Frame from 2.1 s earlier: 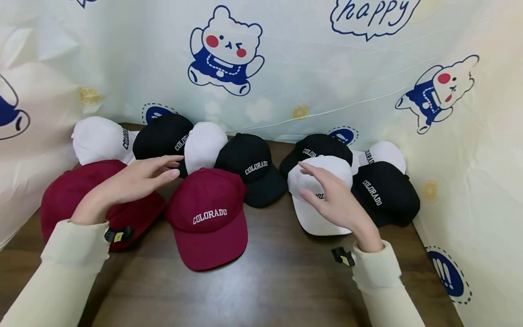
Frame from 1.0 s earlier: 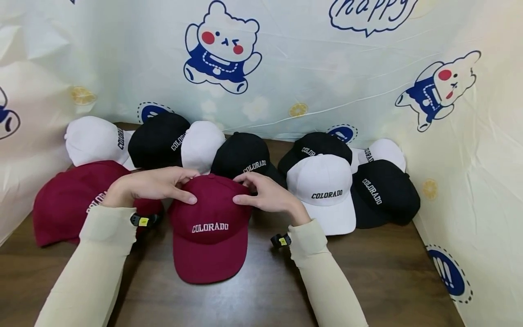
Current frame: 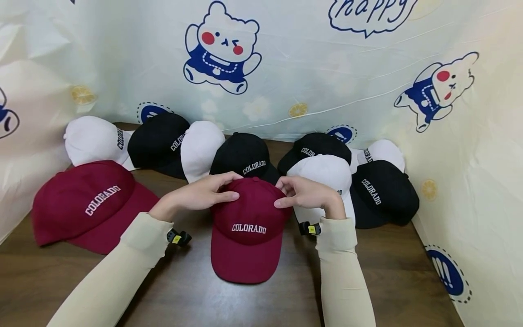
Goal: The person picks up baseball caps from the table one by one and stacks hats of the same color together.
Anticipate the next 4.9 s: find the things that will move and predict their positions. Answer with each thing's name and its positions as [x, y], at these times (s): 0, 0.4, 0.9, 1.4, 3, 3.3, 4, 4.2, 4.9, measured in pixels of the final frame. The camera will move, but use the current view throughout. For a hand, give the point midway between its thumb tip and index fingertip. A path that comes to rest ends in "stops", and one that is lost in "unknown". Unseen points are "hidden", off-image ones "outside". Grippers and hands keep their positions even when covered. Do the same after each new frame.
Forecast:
maroon Colorado baseball cap: [92, 204] [92, 204] [92, 204] [92, 204] hidden hidden [117, 182] [129, 179] [185, 205]
left hand: [234, 192] [235, 191] [232, 187] [196, 160] unknown
right hand: [268, 202] [268, 201] [268, 196] [268, 183] [219, 184] [221, 183] [227, 177] [229, 174] [223, 174]

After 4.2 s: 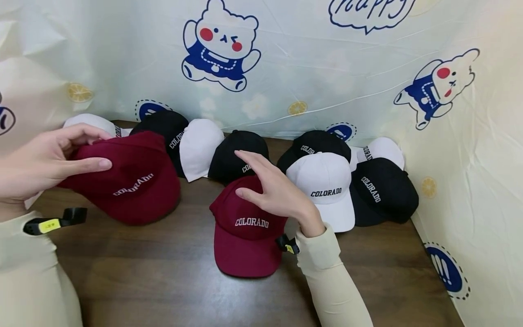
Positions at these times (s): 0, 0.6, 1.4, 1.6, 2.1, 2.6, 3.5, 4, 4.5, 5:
maroon Colorado baseball cap: [127, 177] [180, 203] [208, 228] [216, 234] [238, 234] [258, 230] [255, 230] [251, 231] stops
left hand: [103, 153] [154, 179] [197, 198] [194, 204] [199, 198] [232, 188] [233, 187] [231, 187] [229, 185] [227, 191]
right hand: [228, 172] [222, 173] [223, 207] [224, 209] [250, 200] [274, 196] [274, 199] [271, 202] [269, 197] [269, 198]

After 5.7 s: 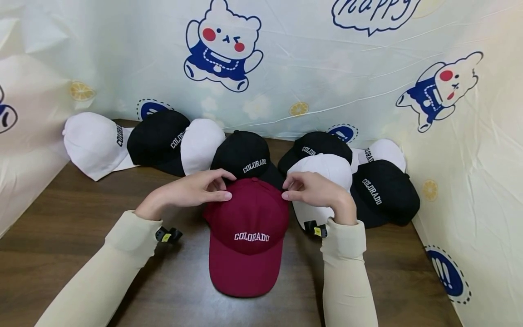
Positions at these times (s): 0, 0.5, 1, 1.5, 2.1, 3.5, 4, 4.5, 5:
maroon Colorado baseball cap: [248, 236] [242, 250] stops
white Colorado baseball cap: [324, 174] [324, 174] [324, 174] [320, 197] [322, 203] [288, 167] [235, 188] [210, 208] [183, 207]
left hand: [224, 189] [229, 180] [246, 175] [260, 171] [260, 170] [210, 133] [195, 140] [175, 163] [150, 161]
right hand: [276, 194] [311, 165] [333, 159] [333, 164] [338, 173] [338, 155] [274, 168] [239, 172] [214, 177]

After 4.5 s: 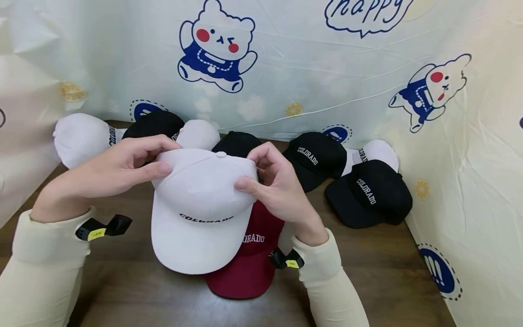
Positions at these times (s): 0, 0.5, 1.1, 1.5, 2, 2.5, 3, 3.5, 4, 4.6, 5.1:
white Colorado baseball cap: [203, 209] [177, 208] [150, 201] [138, 204] [147, 217] [144, 223] [140, 222] [135, 217] stops
left hand: [169, 164] [143, 162] [118, 156] [106, 160] [111, 173] [110, 179] [105, 179] [106, 172] [120, 145] [165, 130] [178, 123]
right hand: [233, 173] [209, 178] [177, 167] [160, 169] [160, 178] [157, 179] [156, 181] [162, 171] [209, 147] [271, 139] [277, 139]

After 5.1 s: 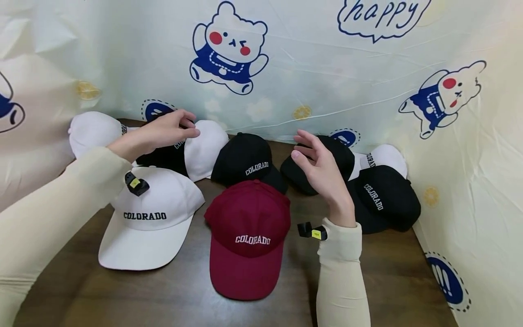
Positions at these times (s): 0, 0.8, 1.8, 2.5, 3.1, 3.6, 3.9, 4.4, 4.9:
white Colorado baseball cap: [206, 148] [208, 148] [215, 116] [212, 108] [236, 164] [220, 189] [211, 192] [185, 197] [150, 207]
left hand: [188, 124] [190, 142] [197, 91] [176, 68] [191, 119] [190, 139] [180, 139] [149, 144] [120, 159]
right hand: [287, 142] [286, 143] [285, 143] [279, 141] [261, 139] [238, 162] [228, 168] [201, 169] [169, 176]

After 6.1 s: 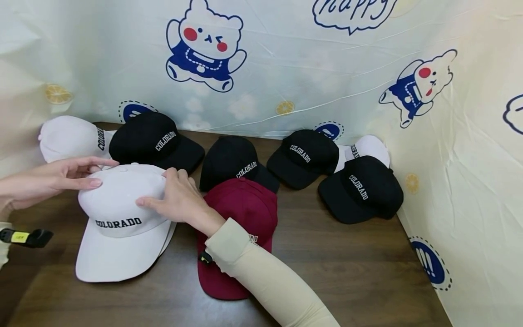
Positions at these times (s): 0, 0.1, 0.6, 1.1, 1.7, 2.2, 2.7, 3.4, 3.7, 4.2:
white Colorado baseball cap: [367, 149] [367, 149] [367, 149] [367, 149] [367, 149] [367, 149] [367, 149] [353, 147] [357, 143] [365, 139]
left hand: [98, 173] [98, 174] [97, 175] [95, 169] [138, 146] [180, 154] [201, 161] [203, 161] [202, 160] [199, 158]
right hand: [143, 189] [143, 190] [145, 189] [156, 179] [279, 130] [356, 123] [370, 148] [368, 156] [369, 144] [384, 120]

